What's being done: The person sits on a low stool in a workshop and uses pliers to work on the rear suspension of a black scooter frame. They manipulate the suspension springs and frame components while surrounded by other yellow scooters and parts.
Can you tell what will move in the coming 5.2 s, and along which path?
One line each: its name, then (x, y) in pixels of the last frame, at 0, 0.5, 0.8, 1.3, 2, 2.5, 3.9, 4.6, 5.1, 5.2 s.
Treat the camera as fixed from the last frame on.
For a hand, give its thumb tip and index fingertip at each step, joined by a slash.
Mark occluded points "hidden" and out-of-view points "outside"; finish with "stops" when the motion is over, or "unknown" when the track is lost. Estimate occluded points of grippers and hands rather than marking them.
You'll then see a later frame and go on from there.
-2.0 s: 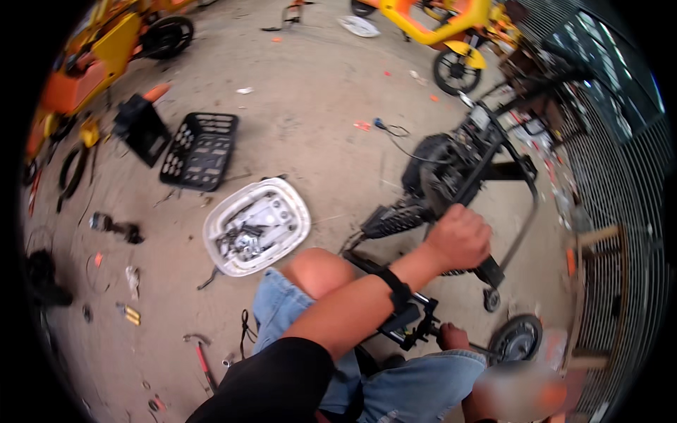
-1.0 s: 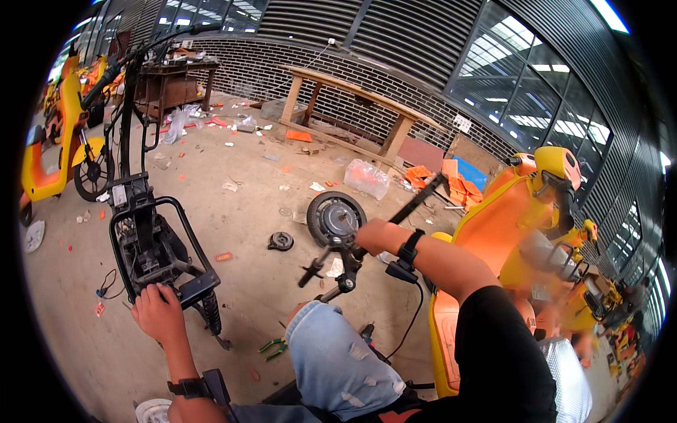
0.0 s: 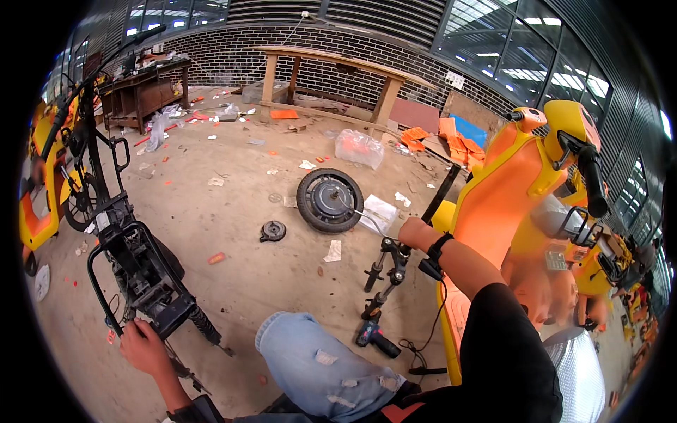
black scooter front fork: (397, 261) (412, 266) (396, 261) (386, 255) (391, 254) stops
right hand: (417, 244)/(412, 241) (435, 249)/(434, 247) (411, 240)/(410, 240) (411, 245)/(408, 243) (412, 238)/(411, 239) (411, 238)/(410, 240) (434, 377)/(433, 371) (373, 352)/(372, 346) (380, 346)/(380, 338) (381, 346)/(381, 340)

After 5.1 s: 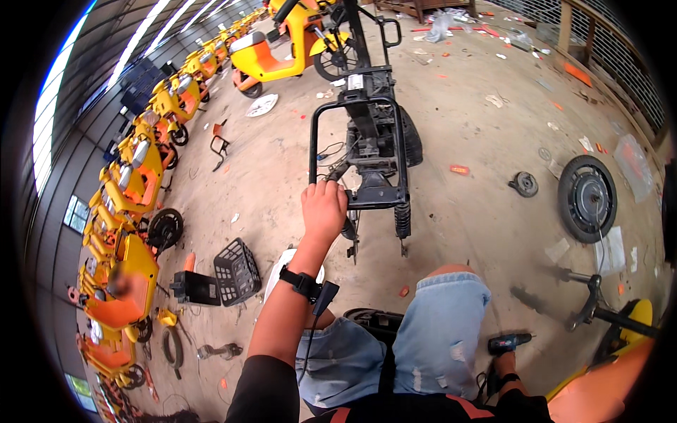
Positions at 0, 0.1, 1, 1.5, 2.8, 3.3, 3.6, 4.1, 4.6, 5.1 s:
green and yellow pliers: (440, 282) (440, 282) (440, 282) (441, 277) (414, 256) (408, 248) (394, 256) (389, 256) (366, 252) (364, 253)
left hand: (341, 188)/(337, 190) (339, 189)/(335, 192) (326, 262)/(329, 242) (373, 301)/(377, 282) (346, 284)/(345, 289) (377, 258)/(392, 263) (358, 259)/(379, 271) (364, 270)/(373, 271) (348, 267)/(352, 261) (346, 269)/(350, 261)
right hand: (497, 358)/(505, 353) (498, 359)/(503, 355) (462, 308)/(463, 287) (435, 297)/(427, 273) (413, 271)/(395, 262) (395, 289)/(389, 281) (393, 296)/(388, 293) (390, 293)/(388, 290) (395, 290)/(388, 290) (395, 289)/(390, 289)

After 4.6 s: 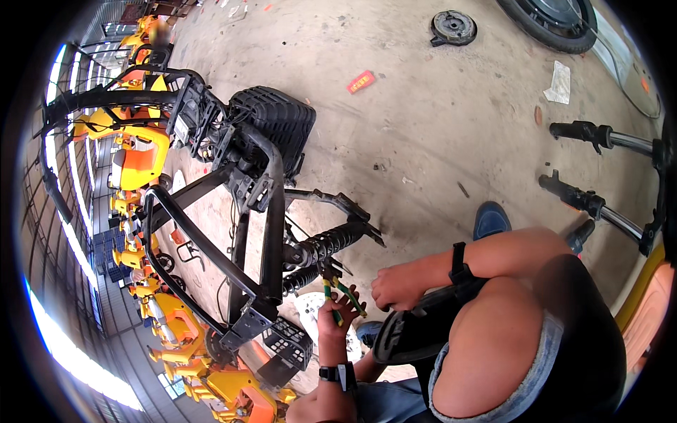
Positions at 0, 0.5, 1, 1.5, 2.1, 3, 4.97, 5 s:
right hand: (396, 304)/(390, 309) (397, 300)/(393, 303) (397, 296)/(391, 300) (398, 296)/(392, 299) (402, 294)/(397, 296) (404, 294)/(400, 294) (412, 281)/(408, 280) (413, 280)/(408, 280)

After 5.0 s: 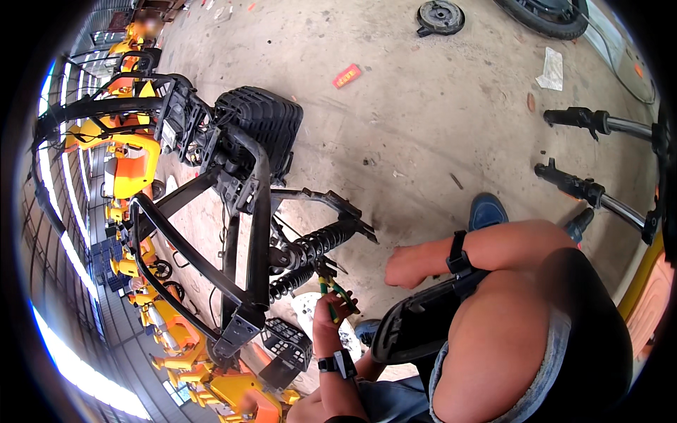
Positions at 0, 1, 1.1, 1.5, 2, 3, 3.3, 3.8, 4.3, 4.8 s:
green and yellow pliers: (329, 286) (338, 281) (339, 283) (342, 279) (334, 265) (337, 273) (328, 279) (329, 267) (338, 246) (333, 251)
left hand: (335, 298)/(340, 291) (350, 294)/(345, 278) (351, 295)/(345, 278) (355, 284)/(358, 281) (350, 274)/(352, 270) (350, 280)/(352, 275) (346, 288)/(349, 283) (346, 274)/(347, 271) (354, 253)/(357, 245) (348, 255)/(351, 253)
right hand: (409, 276)/(404, 277) (402, 271)/(401, 269) (399, 264)/(396, 263) (435, 193)/(425, 190) outside (255, 336)/(235, 307) (255, 333)/(232, 306) (253, 332)/(235, 303) (257, 317)/(235, 288) (257, 314)/(233, 286)

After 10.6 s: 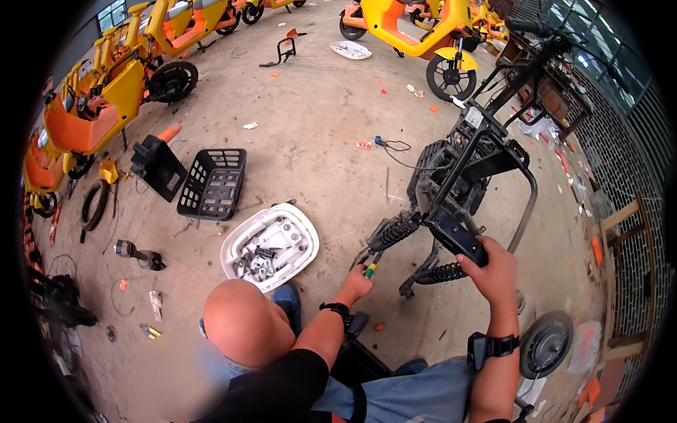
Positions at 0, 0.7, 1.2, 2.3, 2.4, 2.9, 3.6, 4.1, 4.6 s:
green and yellow pliers: (369, 271) (373, 261) (371, 267) (373, 273) (373, 273) (372, 274) (374, 270) (369, 267) (357, 256)
left hand: (368, 280)/(364, 268) (372, 277)/(366, 278) (368, 278)/(365, 271) (372, 284)/(367, 278) (372, 284)/(366, 278) (373, 286)/(368, 278) (374, 280)/(368, 284) (372, 282)/(366, 282) (353, 284)/(353, 278)
right hand: (460, 258)/(477, 242) (463, 259)/(479, 240) (462, 258)/(479, 240) (462, 259)/(479, 241) (462, 258)/(479, 241) (461, 258)/(479, 240) (459, 259)/(475, 244) (457, 260)/(472, 248) (450, 255)/(462, 247)

